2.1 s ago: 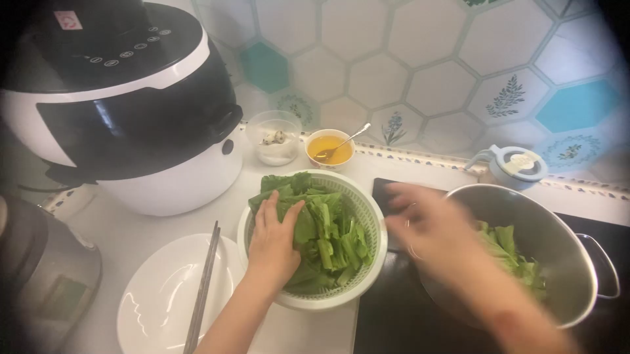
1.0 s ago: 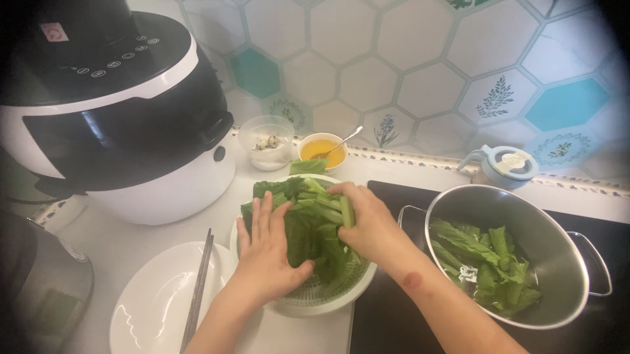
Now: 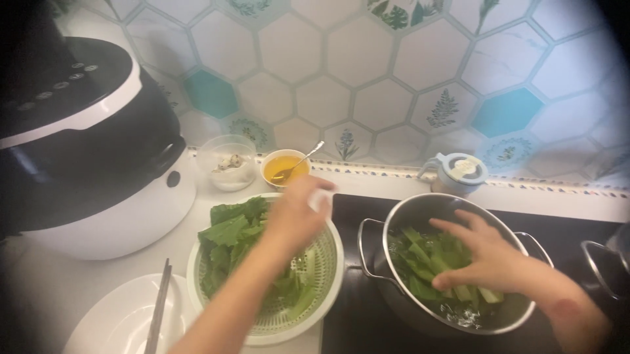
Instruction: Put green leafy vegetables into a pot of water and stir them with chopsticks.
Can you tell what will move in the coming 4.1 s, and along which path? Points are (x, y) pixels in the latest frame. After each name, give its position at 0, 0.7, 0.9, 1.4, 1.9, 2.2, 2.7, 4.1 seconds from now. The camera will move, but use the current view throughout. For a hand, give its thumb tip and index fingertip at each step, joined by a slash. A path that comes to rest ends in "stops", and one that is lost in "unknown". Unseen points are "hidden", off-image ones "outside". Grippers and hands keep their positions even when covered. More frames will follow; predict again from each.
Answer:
bunch of broad green leaves: hidden (262, 275) (266, 275) (276, 265) (273, 261) (282, 251) (391, 206) (445, 274)
large bunch of leafy greens: hidden hidden hidden hidden hidden hidden (242, 253) (257, 250)
single green leaf piece: hidden (263, 198) (260, 201) (249, 212) hidden hidden hidden hidden
left hand: (325, 200)/(329, 189) (264, 212)/(270, 196) (263, 217)/(268, 212) (236, 234)/(231, 219) (249, 270)/(269, 241) (250, 265)/(263, 229) (311, 254)/(317, 197) (250, 246)/(250, 225)
right hand: (441, 284)/(432, 224) (265, 324)/(287, 226) (269, 305)/(281, 235) (297, 301)/(287, 241) (295, 305)/(286, 281) (301, 268)/(295, 250) (401, 235)/(379, 205) (314, 271)/(300, 256)

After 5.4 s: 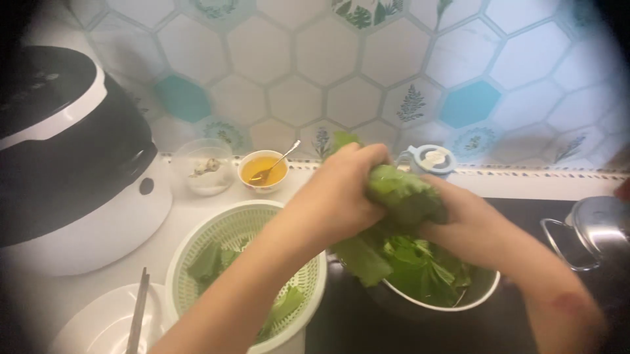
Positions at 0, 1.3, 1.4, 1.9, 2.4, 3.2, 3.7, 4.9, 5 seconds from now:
pale green plastic colander: (246, 278) (246, 278) (246, 278) (246, 278) (246, 278) (246, 278) (246, 278) (264, 260) (268, 257)
large bunch of leafy greens: (386, 211) (424, 246) (424, 246) (424, 246) hidden hidden hidden hidden hidden
small bunch of green leaves: (219, 270) (256, 285) (253, 287) (261, 249) (428, 190) (420, 241) stops
pale green stalk piece: (285, 305) (285, 305) (285, 305) (285, 305) (285, 305) (285, 305) (284, 304) (446, 240) (446, 240)
left hand: (385, 206)/(386, 173) (249, 314)/(245, 237) (250, 295)/(249, 239) (264, 238)/(268, 207) (421, 189)/(416, 154) (361, 225)/(363, 209) (257, 250)/(266, 242) (229, 220)/(207, 197) (220, 236)/(200, 225)
right hand: (419, 226)/(407, 175) (287, 319)/(256, 244) (284, 319)/(255, 250) (277, 248)/(274, 228) (427, 195)/(429, 167) (427, 226)/(427, 179) (301, 304)/(285, 298) (314, 239)/(308, 231) (295, 239)/(291, 231)

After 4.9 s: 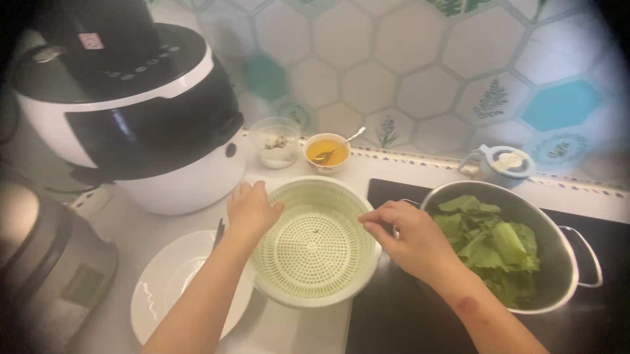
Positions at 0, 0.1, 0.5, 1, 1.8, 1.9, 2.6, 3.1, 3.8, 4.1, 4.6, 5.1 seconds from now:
pale green plastic colander: (314, 241) (315, 241) (292, 235) (164, 323) (156, 342) (153, 344) hidden hidden hidden hidden hidden hidden
white round plate: (192, 291) (192, 291) (192, 291) (222, 262) (294, 250) stops
pair of dark chopsticks: (219, 236) (219, 236) (219, 236) (219, 236) (278, 256) (271, 255) outside outside outside (623, 218) outside outside
left hand: (283, 200)/(267, 176) (272, 214)/(256, 201) (227, 207)/(223, 197) (86, 306)/(84, 295) (125, 310)/(119, 292) (128, 308)/(119, 284) (375, 205)/(372, 206) (381, 207)/(378, 209) (393, 209)/(388, 209) stops
right hand: (368, 228)/(362, 220) (349, 225)/(345, 217) (385, 162)/(382, 147) (266, 255)/(272, 250) (308, 268)/(298, 266) (303, 266)/(295, 262) (537, 235)/(536, 225) (554, 261)/(554, 253) (586, 202)/(585, 219) (501, 244)/(501, 241) (557, 205)/(562, 217) (487, 257)/(502, 261)

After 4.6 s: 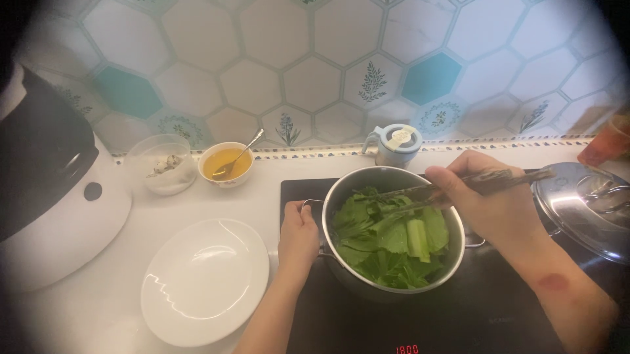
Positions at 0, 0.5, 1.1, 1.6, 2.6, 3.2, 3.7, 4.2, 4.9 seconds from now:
pair of dark chopsticks: (458, 189) (408, 237) (411, 223) (413, 213) (456, 202) (448, 197) (465, 205) (515, 179) (478, 191)
right hand: (433, 174)/(441, 183) (382, 240)/(396, 240) (382, 218)/(391, 221) (390, 204)/(401, 213) (442, 180)/(443, 193) (433, 187)/(428, 188) (442, 182)/(455, 193) (505, 144)/(490, 169) (455, 176)/(448, 177)

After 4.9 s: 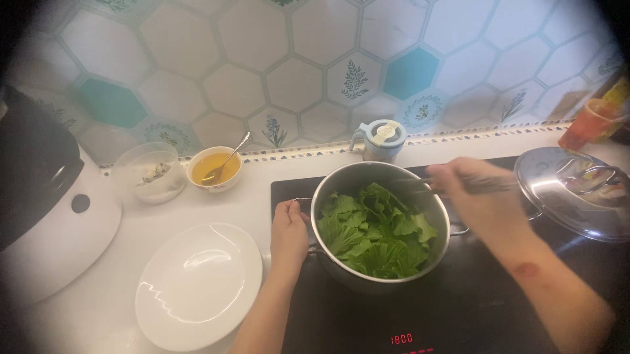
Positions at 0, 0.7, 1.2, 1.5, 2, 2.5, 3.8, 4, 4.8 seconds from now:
pair of dark chopsticks: (458, 185) (384, 210) (382, 211) (416, 174) (438, 169) (433, 175) (475, 179) (408, 220) (401, 213)
right hand: (437, 172)/(431, 173) (373, 205)/(375, 206) (361, 211)/(366, 211) (389, 168)/(391, 183) (416, 153)/(410, 164) (416, 153)/(413, 176) (466, 169)/(465, 171) (392, 227)/(396, 224) (384, 222)/(389, 217)

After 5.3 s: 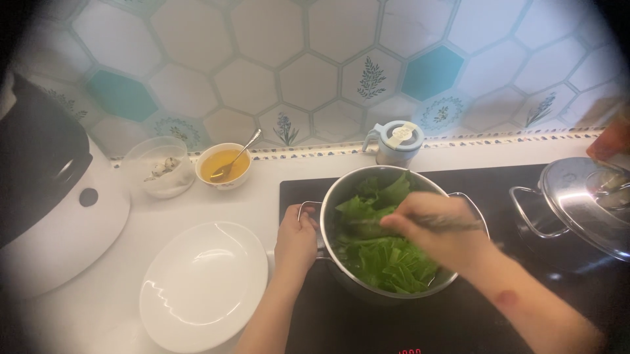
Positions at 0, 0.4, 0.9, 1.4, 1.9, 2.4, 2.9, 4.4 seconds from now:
pair of dark chopsticks: (408, 225) (452, 219) (414, 261) (400, 255) (411, 205) (445, 200) (453, 198) (428, 212)
right hand: (387, 224)/(394, 222) (424, 206)/(419, 215) (383, 261)/(403, 265) (369, 250)/(384, 251) (391, 203)/(403, 209) (426, 187)/(426, 192) (438, 184)/(439, 200) (402, 200)/(414, 224)

